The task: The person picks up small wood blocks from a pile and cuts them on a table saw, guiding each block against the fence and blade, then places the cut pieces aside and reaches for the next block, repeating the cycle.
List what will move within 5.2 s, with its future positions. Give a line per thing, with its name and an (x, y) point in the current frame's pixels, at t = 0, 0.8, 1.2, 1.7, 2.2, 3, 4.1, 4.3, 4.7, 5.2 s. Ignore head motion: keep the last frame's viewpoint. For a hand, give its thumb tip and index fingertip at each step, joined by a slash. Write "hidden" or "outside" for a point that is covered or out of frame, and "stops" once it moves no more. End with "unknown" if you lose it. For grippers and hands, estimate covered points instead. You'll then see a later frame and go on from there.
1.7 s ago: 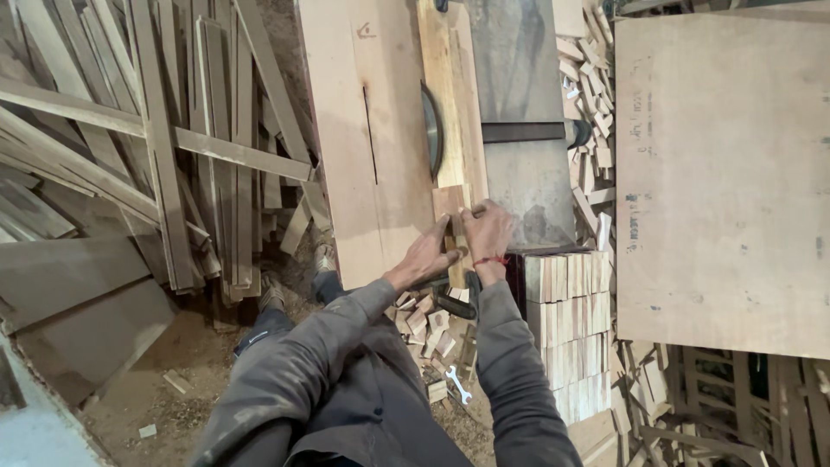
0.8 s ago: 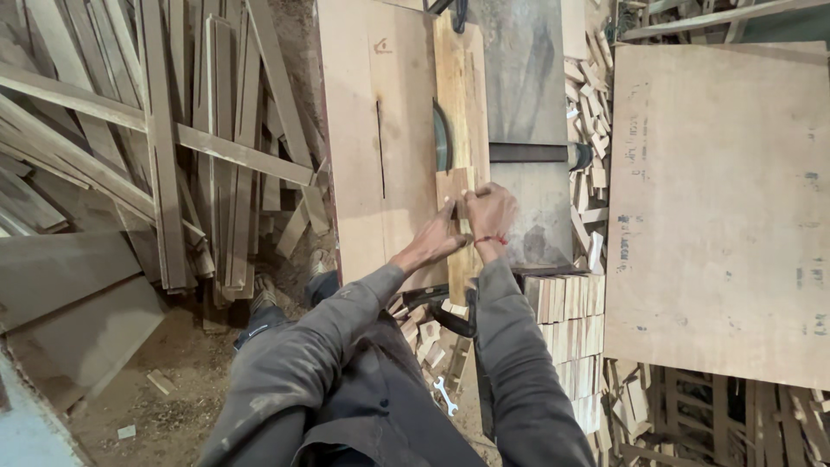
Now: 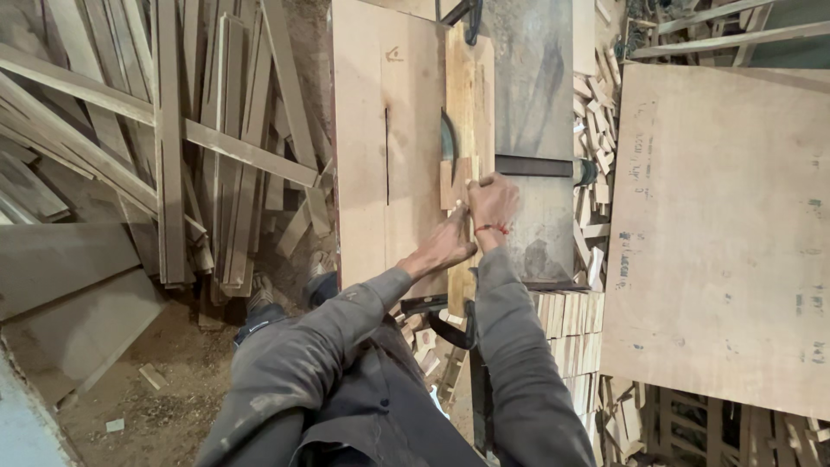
reddish-brown wood block: (459, 182) (470, 151) (439, 286) (425, 303) (460, 250) (459, 221) (454, 198) (453, 194) (459, 187) (484, 196)
left hand: (474, 245)/(463, 198) (464, 278)/(472, 249) (420, 297)/(437, 268) (413, 301)/(411, 291) (452, 293)/(452, 251) (468, 276)/(459, 230) (481, 252)/(459, 202) (478, 246)/(462, 202) (480, 240)/(464, 196) (457, 270)/(467, 243)
right hand: (469, 178)/(479, 180) (473, 139)/(484, 140) (458, 286)/(458, 278) (447, 317)/(446, 308) (469, 257)/(478, 254) (465, 227)/(474, 229) (461, 198)/(469, 198) (461, 193)/(471, 194) (461, 186)/(473, 188) (487, 200)/(498, 197)

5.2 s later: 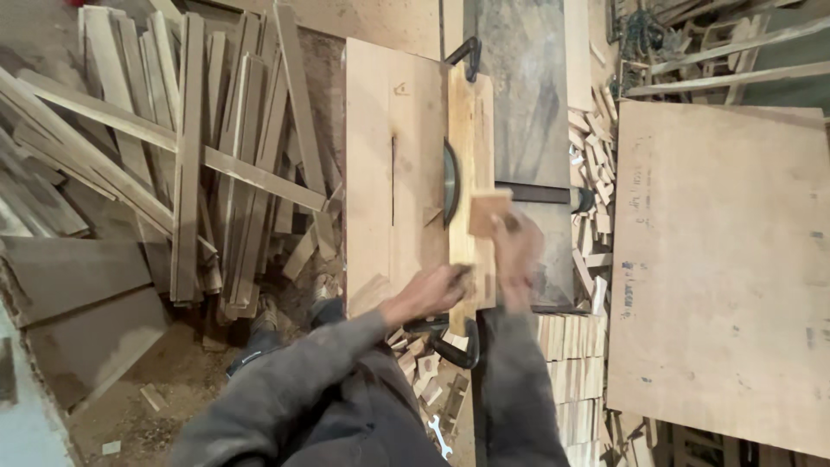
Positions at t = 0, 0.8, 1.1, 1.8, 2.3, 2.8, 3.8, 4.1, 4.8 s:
reddish-brown wood block: (489, 214) (388, 238) (430, 213) (443, 311) (465, 258) (463, 251) (462, 218) (461, 211) (460, 206)
left hand: (464, 283)/(473, 257) (377, 242)/(381, 235) (414, 227)/(419, 217) (432, 322)/(436, 326) (464, 289)/(459, 254) (465, 292)/(457, 250) (473, 271)/(463, 229) (472, 262)/(466, 223) (486, 258)/(466, 217)
right hand: (491, 217)/(502, 215) (366, 336)/(373, 322) (413, 371)/(417, 370) (455, 325)/(455, 322) (475, 258)/(484, 255) (472, 257)/(481, 256) (470, 217)/(481, 217) (470, 210)/(479, 210) (469, 203)/(479, 202)

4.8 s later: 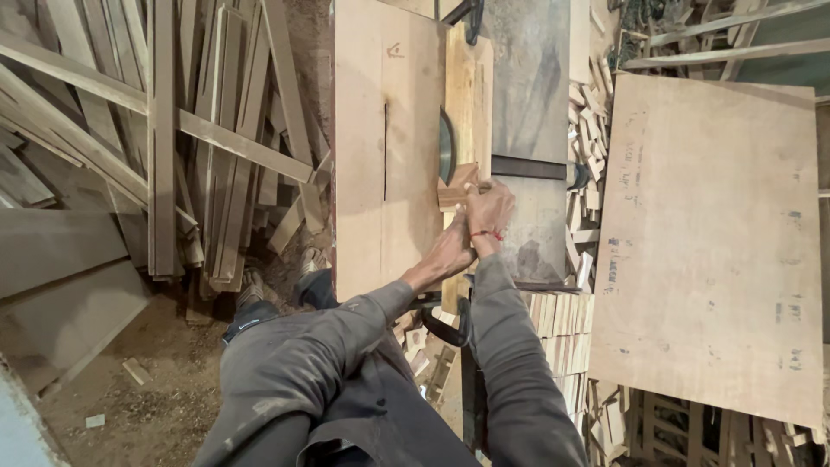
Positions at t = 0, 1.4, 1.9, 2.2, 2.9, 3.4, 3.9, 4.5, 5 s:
reddish-brown wood block: (458, 185) (420, 346) hidden hidden hidden hidden hidden hidden hidden
left hand: (485, 242)/(465, 197) (410, 316)/(408, 303) (401, 321)/(404, 306) (391, 318)/(396, 304) (379, 306)/(379, 290) (380, 297)/(380, 281) (381, 293)/(378, 278) (378, 282)/(376, 268) (365, 285)/(366, 271)
right hand: (468, 182)/(478, 181) (438, 362)/(431, 360) (468, 406)/(468, 396) (535, 342)/(548, 340) (520, 300)/(539, 283) (519, 300)/(532, 286) (524, 299)/(537, 292) (526, 300)/(536, 292) (594, 376)/(591, 371)

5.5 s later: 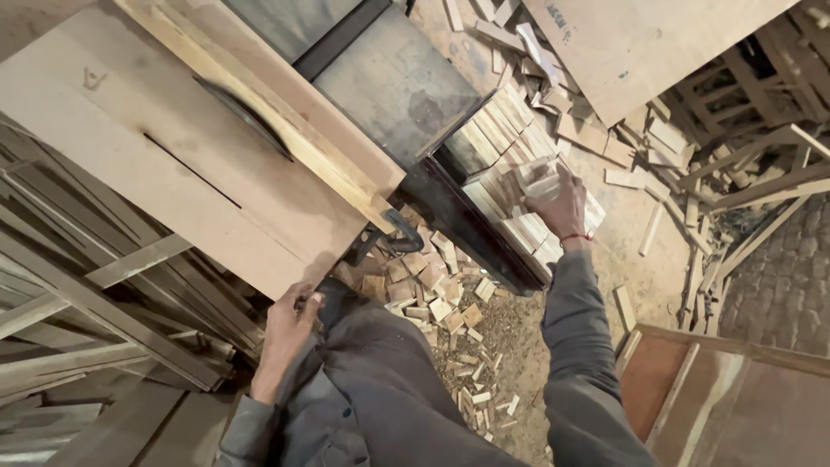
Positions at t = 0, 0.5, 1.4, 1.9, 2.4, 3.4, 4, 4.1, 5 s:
pale and brown wood block with a knot: (542, 180) (444, 246) (356, 274) (346, 273) (360, 278) (331, 170) (327, 164) (321, 160) (298, 141)
wood block with a dark brown band: (536, 171) (527, 195) stops
left hand: (317, 298)/(311, 286) (372, 272)/(363, 245) (346, 296)/(332, 272) (334, 293)/(324, 273) (337, 297)/(331, 280) (349, 201)/(321, 170) (361, 207)/(329, 175) (358, 201)/(324, 169) (341, 167)/(302, 141)
right hand: (525, 202)/(562, 165) (485, 230)/(432, 228) (380, 266)/(366, 250) (371, 268)/(360, 257) (380, 242)/(359, 258) (345, 171)/(355, 159) (338, 164)/(351, 151) (332, 160)/(345, 147) (305, 137)/(318, 127)

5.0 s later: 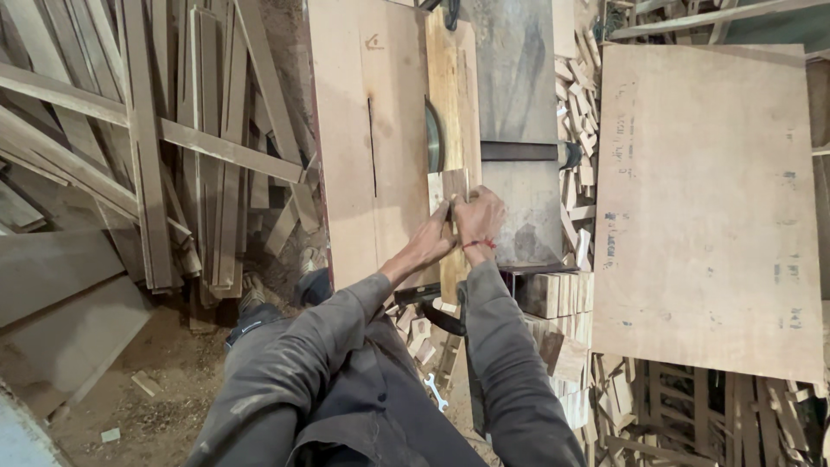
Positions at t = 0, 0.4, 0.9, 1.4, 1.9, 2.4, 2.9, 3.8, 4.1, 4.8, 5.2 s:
pale and brown wood block with a knot: (449, 192) (448, 188) (447, 179) (447, 170) (447, 163) (457, 134) (451, 239) (433, 180) (436, 286) (451, 233) (450, 222)
left hand: (464, 233)/(448, 193) (463, 240)/(455, 197) (466, 238)/(460, 197) (468, 227)/(458, 182) (466, 230)/(460, 180) (455, 251)/(465, 226) (410, 256)/(418, 226) (420, 192)/(417, 185) (415, 291)/(418, 287) (444, 261)/(443, 221) (447, 251)/(443, 212)
right hand: (455, 194)/(467, 195) (455, 189)/(467, 188) (453, 180)/(467, 181) (452, 168)/(467, 166) (452, 162)/(466, 161) (452, 131)/(465, 130) (466, 244)/(467, 230) (463, 324)/(468, 299) (469, 316)/(490, 297) (463, 242)/(470, 238) (459, 221)/(468, 224)

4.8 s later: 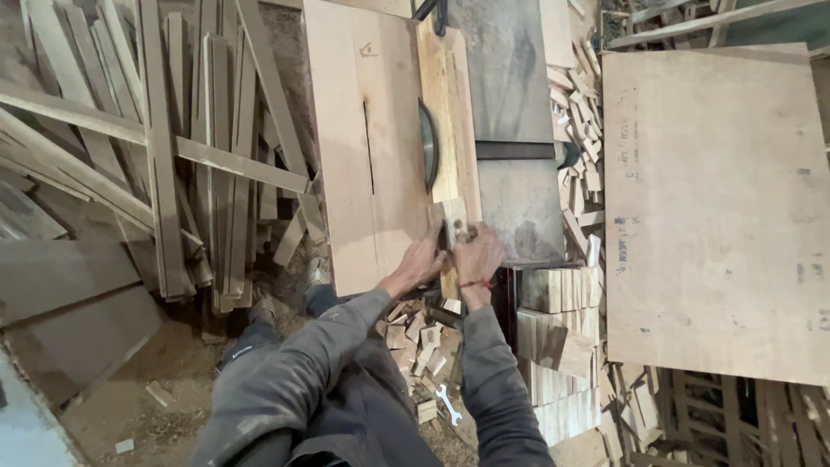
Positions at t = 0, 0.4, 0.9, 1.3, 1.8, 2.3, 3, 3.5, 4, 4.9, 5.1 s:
pale and brown wood block with a knot: (449, 223) (447, 213) (445, 195) (445, 179) (444, 164) (450, 141) (443, 203) (424, 199) (412, 282) (449, 214) (447, 211)
left hand: (442, 250)/(440, 213) (445, 241)/(440, 204) (453, 246)/(445, 209) (453, 233)/(447, 195) (461, 231)/(456, 183) (469, 214)/(466, 182) (406, 221)/(408, 186) (402, 214)/(405, 202) (389, 283)/(395, 275) (444, 260)/(442, 223) (449, 256)/(443, 218)
right hand: (460, 232)/(467, 229) (456, 212)/(465, 215) (454, 195)/(464, 196) (455, 176)/(462, 177) (453, 160)/(460, 161) (452, 139)/(460, 140) (464, 206)/(458, 195) (463, 286)/(467, 273) (473, 307)/(476, 296) (457, 219)/(466, 209) (454, 219)/(464, 215)

